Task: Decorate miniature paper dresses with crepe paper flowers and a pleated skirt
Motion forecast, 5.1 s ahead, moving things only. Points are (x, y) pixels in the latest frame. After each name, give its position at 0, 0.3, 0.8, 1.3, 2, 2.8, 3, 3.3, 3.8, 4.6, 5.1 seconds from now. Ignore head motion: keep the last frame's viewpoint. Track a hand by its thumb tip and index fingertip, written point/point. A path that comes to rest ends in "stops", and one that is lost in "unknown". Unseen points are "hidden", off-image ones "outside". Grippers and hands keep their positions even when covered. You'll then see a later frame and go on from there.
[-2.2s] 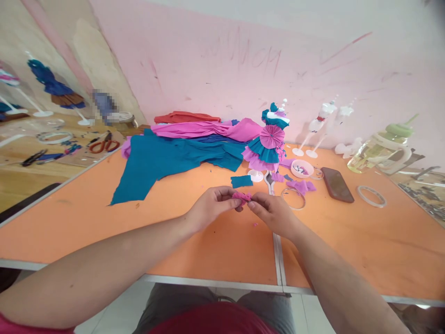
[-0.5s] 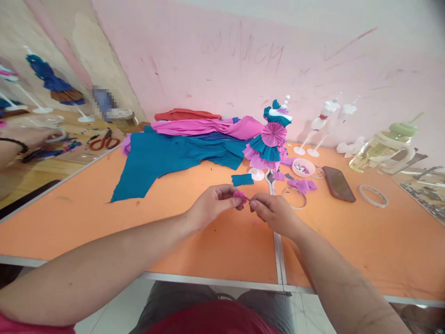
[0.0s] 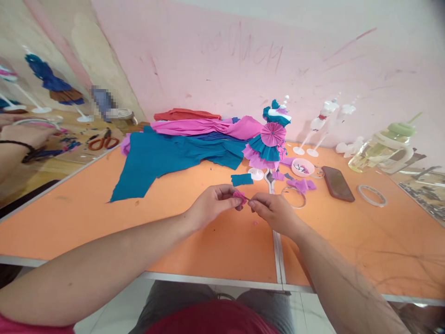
small pink crepe paper flower: (239, 196) (240, 197) (241, 200) (241, 208) (248, 199) (241, 191) (237, 187) (237, 188) stops
yellow and black thread snips: (249, 199) (251, 200) (255, 201) (258, 202) (267, 192) (264, 194) (255, 189) (245, 200) (245, 202) (247, 196) (246, 196)
left hand: (244, 199)/(244, 200) (244, 200)/(244, 201) (245, 204)/(243, 205) (248, 212)/(243, 214) (246, 207)/(246, 191) (242, 193)/(245, 192) (238, 188)/(240, 187) (240, 190)/(242, 189) (242, 193)/(243, 193) stops
right hand: (249, 202)/(254, 213) (249, 203)/(254, 214) (248, 205)/(251, 214) (245, 208)/(249, 205) (252, 195)/(258, 200) (249, 192)/(251, 198) (256, 192)/(249, 202) (248, 198)/(245, 210) (248, 196)/(245, 212) (246, 198)/(249, 212) (247, 197)/(249, 211)

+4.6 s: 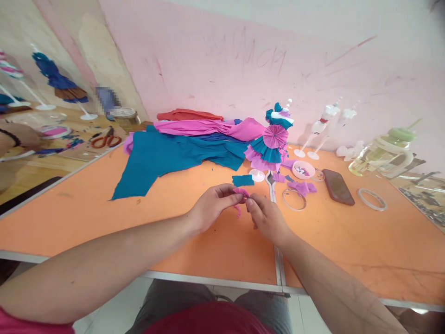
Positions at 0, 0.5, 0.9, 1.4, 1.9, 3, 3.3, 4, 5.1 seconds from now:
small pink crepe paper flower: (241, 192) (240, 191) (240, 191) (239, 190) (240, 193) (242, 201) (243, 201) (244, 203) (244, 209)
yellow and black thread snips: (249, 197) (248, 197) (248, 197) (247, 197) (247, 200) hidden hidden (250, 204) (250, 208)
left hand: (245, 195)/(245, 195) (244, 194)/(246, 194) (244, 195)/(246, 195) (242, 192)/(243, 193) (244, 197)/(244, 199) (247, 205)/(245, 206) (247, 205)/(247, 205) (248, 205)/(247, 207) (246, 211)/(246, 214)
right hand: (248, 199)/(250, 213) (249, 198)/(251, 212) (248, 198)/(251, 212) (248, 199)/(253, 215) (249, 200)/(250, 217) (248, 204)/(246, 217) (248, 204)/(246, 216) (247, 205)/(251, 218) (248, 210)/(255, 222)

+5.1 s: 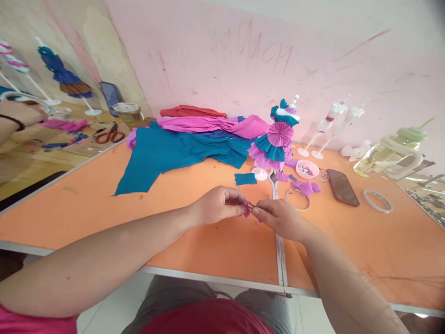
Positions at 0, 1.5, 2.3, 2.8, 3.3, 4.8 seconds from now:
small pink crepe paper flower: (247, 208) (250, 196) (252, 200) (250, 206) (250, 204) (249, 199)
yellow and black thread snips: (253, 207) (265, 186) stops
left hand: (250, 210)/(248, 213) (249, 196)/(250, 195) (249, 196)/(248, 195) (250, 209)/(247, 210) (251, 202)/(246, 206) (248, 200)/(249, 200)
right hand: (252, 208)/(258, 222) (261, 193)/(257, 196) (253, 202)/(254, 204) (251, 210)/(254, 212) (253, 205)/(255, 208) (257, 201)/(252, 200)

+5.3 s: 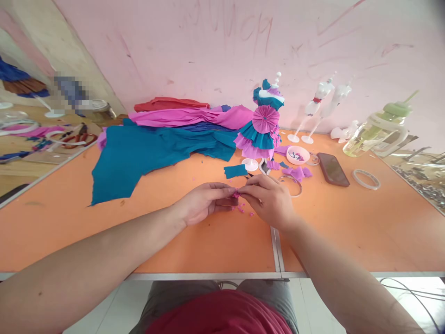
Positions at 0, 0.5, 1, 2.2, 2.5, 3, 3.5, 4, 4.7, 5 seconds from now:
small pink crepe paper flower: (236, 193) (238, 192) (237, 191) (228, 198) (223, 200) (228, 203) (229, 204) (230, 203) (232, 205) (235, 201)
pink crepe paper scraps: (243, 211) (243, 211) (243, 211) (243, 198) (256, 187) stops
left hand: (235, 187)/(238, 194) (239, 193)/(237, 194) (238, 192)/(237, 192) (230, 199)/(225, 198) (227, 199)/(224, 192) (227, 201)/(226, 199) (225, 200)/(228, 203) (227, 199)/(229, 203) (228, 202)/(232, 207) (232, 201)/(232, 203)
right hand: (245, 192)/(239, 191) (241, 192)/(244, 196) (240, 193)/(241, 194) (236, 201)/(237, 194) (259, 187)/(251, 185) (234, 201)/(232, 202) (236, 202)/(235, 203) (240, 203)/(237, 204) (239, 202)/(238, 205) (244, 200)/(240, 199)

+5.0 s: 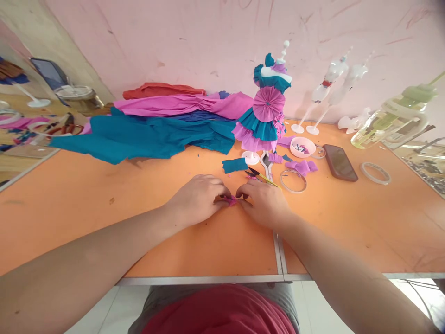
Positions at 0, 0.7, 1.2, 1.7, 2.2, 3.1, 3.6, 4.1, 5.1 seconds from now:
small pink crepe paper flower: (234, 199) (235, 194) (235, 191) (233, 193) (234, 191) (233, 193) (234, 192) (238, 191) (236, 188)
left hand: (230, 199)/(230, 201) (237, 195)/(234, 188) (236, 193)/(235, 195) (236, 191)/(233, 196) (236, 188)/(233, 193) (234, 196)/(231, 196) (237, 195)/(234, 197) (240, 194)/(238, 190) (238, 191)/(237, 191)
right hand: (244, 198)/(239, 197) (238, 194)/(241, 197) (237, 190)/(240, 195) (235, 196)/(236, 198) (237, 191)/(240, 195) (235, 192)/(239, 195) (238, 192)/(238, 188) (246, 193)/(243, 183) (246, 186)/(244, 181)

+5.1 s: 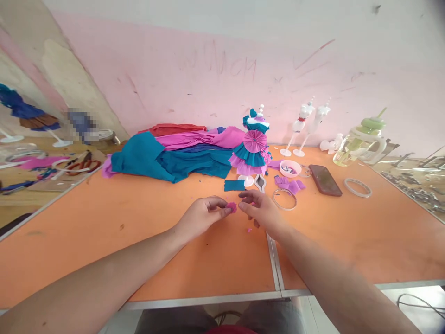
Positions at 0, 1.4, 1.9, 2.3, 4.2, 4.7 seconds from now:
small pink crepe paper flower: (232, 207) (265, 156) (264, 158) (266, 158) (269, 154) (265, 159)
left hand: (234, 209)/(233, 210) (267, 150)/(249, 118) (266, 158)/(257, 137) (264, 155)/(255, 131) (261, 136)/(250, 119) (241, 174)/(241, 172)
right hand: (240, 204)/(239, 201) (273, 152)/(270, 159) (270, 157)/(269, 161) (277, 157)/(279, 163) (290, 161)/(287, 169) (275, 177)/(272, 175)

